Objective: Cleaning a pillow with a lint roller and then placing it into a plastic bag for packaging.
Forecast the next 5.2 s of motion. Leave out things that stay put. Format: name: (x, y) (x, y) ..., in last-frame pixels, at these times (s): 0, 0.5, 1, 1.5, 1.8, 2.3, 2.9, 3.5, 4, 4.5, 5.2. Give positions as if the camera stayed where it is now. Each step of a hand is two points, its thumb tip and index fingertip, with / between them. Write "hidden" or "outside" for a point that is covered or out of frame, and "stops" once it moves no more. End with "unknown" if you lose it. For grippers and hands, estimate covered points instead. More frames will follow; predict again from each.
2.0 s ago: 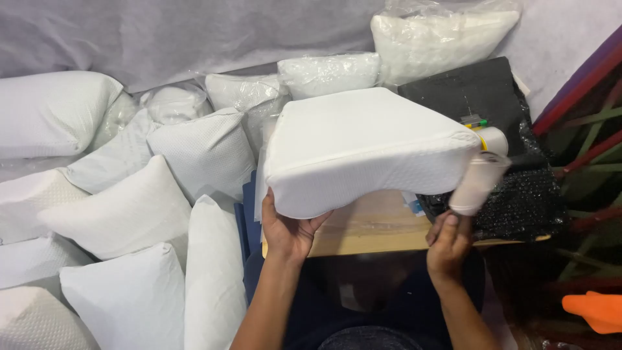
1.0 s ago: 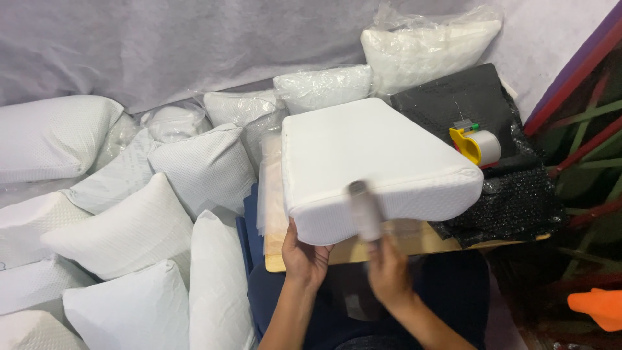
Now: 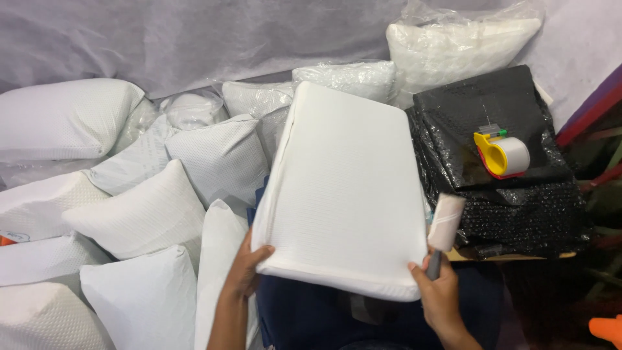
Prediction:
white contour foam pillow: (342, 190) (315, 212) (315, 211) (318, 206) (316, 206) (313, 204) (288, 191) (295, 195) (281, 155) (317, 164) (323, 167)
lint roller: (443, 231) (382, 190) (333, 133) (330, 124) (324, 129) (387, 124) (389, 145) (317, 138) (425, 81) (454, 116) (470, 104)
left hand: (274, 249)/(267, 218) (241, 223)/(228, 212) (250, 232)/(233, 217) (252, 233)/(236, 217) (251, 233)/(235, 217) (237, 214)/(226, 215) (199, 188)/(197, 185) (206, 192)/(204, 189) (177, 173)/(169, 167) (218, 256)/(216, 238) (196, 253)/(191, 228)
right hand: (412, 265)/(424, 268) (378, 215)/(384, 215) (343, 152)/(338, 145) (338, 138)/(336, 131) (338, 145)/(328, 134) (386, 143)/(392, 136) (389, 170)/(395, 161) (331, 160)/(329, 151) (406, 110)/(409, 104) (419, 128)/(424, 132) (437, 120)/(438, 113)

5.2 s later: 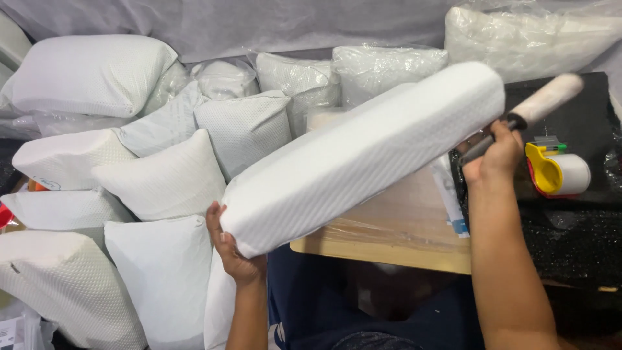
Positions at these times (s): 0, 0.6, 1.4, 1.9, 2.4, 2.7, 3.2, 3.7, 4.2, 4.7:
white contour foam pillow: (362, 160) (357, 197) (354, 202) (353, 198) (352, 193) (355, 199) (359, 191) (326, 182) (321, 188) (325, 185)
lint roller: (533, 109) (404, 226) (370, 217) (419, 58) (406, 45) stops
left hand: (223, 234)/(220, 206) (276, 252)/(266, 240) (279, 266)/(277, 250) unknown
right hand: (493, 123)/(496, 116) (408, 250)/(414, 246) (386, 243)/(385, 226) (436, 82)/(436, 63) (436, 155)/(453, 155) (458, 186)/(461, 188) (455, 215)/(465, 212) (419, 218)/(423, 209) (426, 218)/(425, 208) (419, 209)/(418, 209)

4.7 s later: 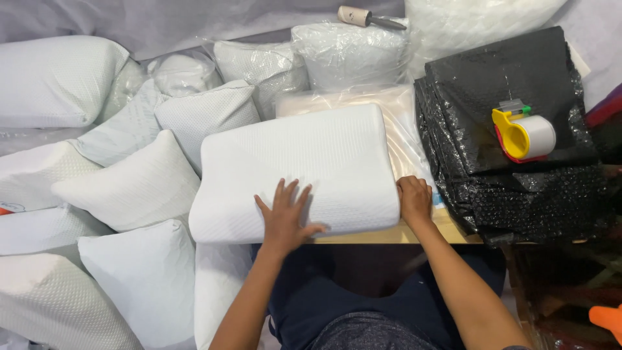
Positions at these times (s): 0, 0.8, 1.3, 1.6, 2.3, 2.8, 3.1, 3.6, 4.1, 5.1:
white contour foam pillow: (296, 175) (278, 170) (298, 167) (302, 173) (298, 173) (296, 173) (305, 166) (308, 168) (301, 168) (301, 168)
clear plastic bag: (401, 146) (397, 135) (426, 121) (453, 120) (387, 168) (351, 194) (261, 192) (239, 193) (254, 192) (275, 191)
left hand: (323, 228)/(311, 190) (264, 197)/(275, 180) (311, 203)/(318, 188) (338, 209)/(341, 197) (432, 264)/(386, 204) (309, 208)/(310, 190) (230, 233)/(235, 223) (177, 241)/(171, 236) (237, 257)/(236, 256) (247, 208)/(211, 203)
right hand: (398, 187)/(397, 187) (424, 141)/(423, 141) (504, 86)/(501, 88) (581, 62)/(569, 67) unknown

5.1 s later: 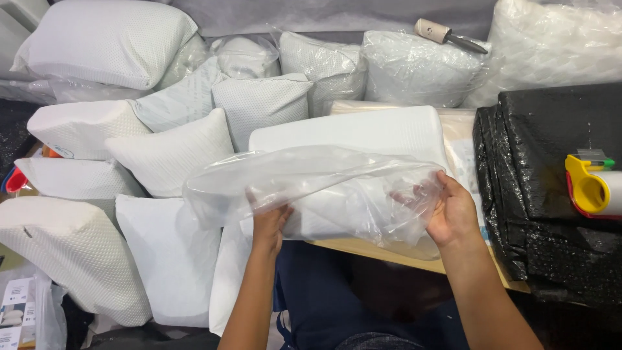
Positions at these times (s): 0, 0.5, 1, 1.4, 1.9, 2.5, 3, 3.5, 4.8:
white contour foam pillow: (348, 173) (348, 173) (348, 173) (348, 173) (348, 173) (369, 228) (371, 229) (366, 228) (374, 232)
clear plastic bag: (321, 190) (328, 186) (340, 190) (317, 171) (336, 179) (354, 210) (356, 219) (344, 206) (368, 213)
left hand: (290, 201)/(254, 188) (228, 150)/(200, 126) (266, 197)/(244, 179) (233, 174)/(216, 150) (257, 216)/(244, 205) (258, 234)/(248, 231) (254, 222)/(254, 223) (239, 185)/(234, 177) (263, 207)/(242, 204)
right hand: (440, 172)/(428, 175) (474, 180)/(470, 177) (457, 201)/(465, 197) (429, 198)/(427, 186) (433, 187)/(458, 171) (482, 246)/(489, 240) (441, 215)/(455, 200) (432, 155)/(436, 153) (450, 180)/(462, 186)

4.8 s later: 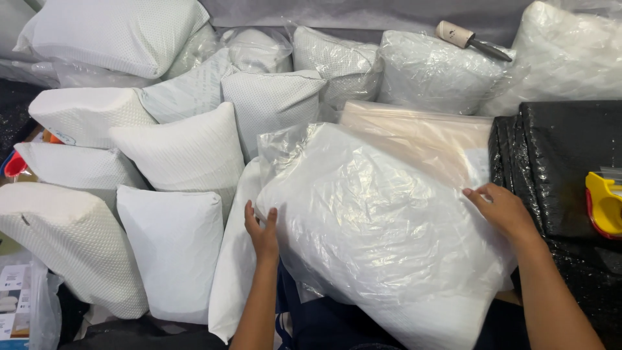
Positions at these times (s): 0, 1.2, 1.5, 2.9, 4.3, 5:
white contour foam pillow: (384, 238) (383, 225) (372, 228) (364, 226) stops
clear plastic bag: (379, 219) (357, 158) (361, 146) (356, 153) (356, 157) (341, 93)
left hand: (272, 207)/(249, 201) (299, 185)/(272, 188) (294, 146)/(275, 152) (279, 188)/(274, 170) (272, 202)/(271, 179) (255, 127)/(246, 121)
right hand: (466, 190)/(477, 196) (426, 160)/(444, 162) (438, 198)/(440, 207) (453, 184)/(457, 181) (466, 191)/(453, 196) (418, 112)/(431, 124)

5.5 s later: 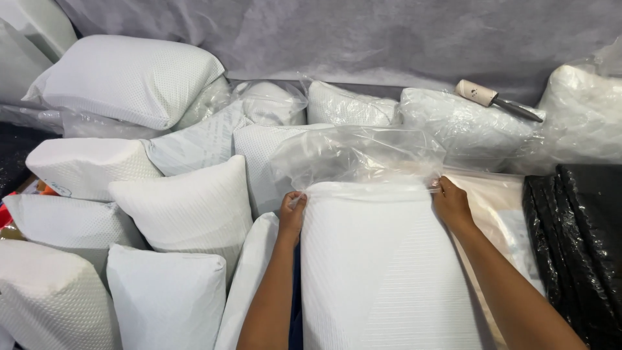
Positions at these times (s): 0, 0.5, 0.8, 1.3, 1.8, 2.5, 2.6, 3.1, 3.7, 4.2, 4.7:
white contour foam pillow: (384, 272) (384, 272) (384, 272) (395, 287) outside outside outside outside outside outside outside
clear plastic bag: (360, 160) (357, 166) (363, 165) (367, 173) (375, 207) (388, 272) (390, 273) (389, 289) (400, 311) (401, 309) (406, 309)
left hand: (303, 197)/(300, 194) (302, 199)/(301, 197) (293, 203)/(294, 201) (284, 206)/(285, 205) (286, 254)/(295, 249) outside outside (275, 307)/(273, 300) outside/(304, 321) outside/(294, 338) outside/(310, 327)
right hand: (436, 187)/(434, 190) (436, 189)/(436, 199) (442, 186)/(439, 205) (450, 195)/(436, 209) (478, 249)/(462, 250) outside outside (516, 282)/(517, 269) (473, 335)/(481, 295) outside/(502, 339) outside/(499, 326)

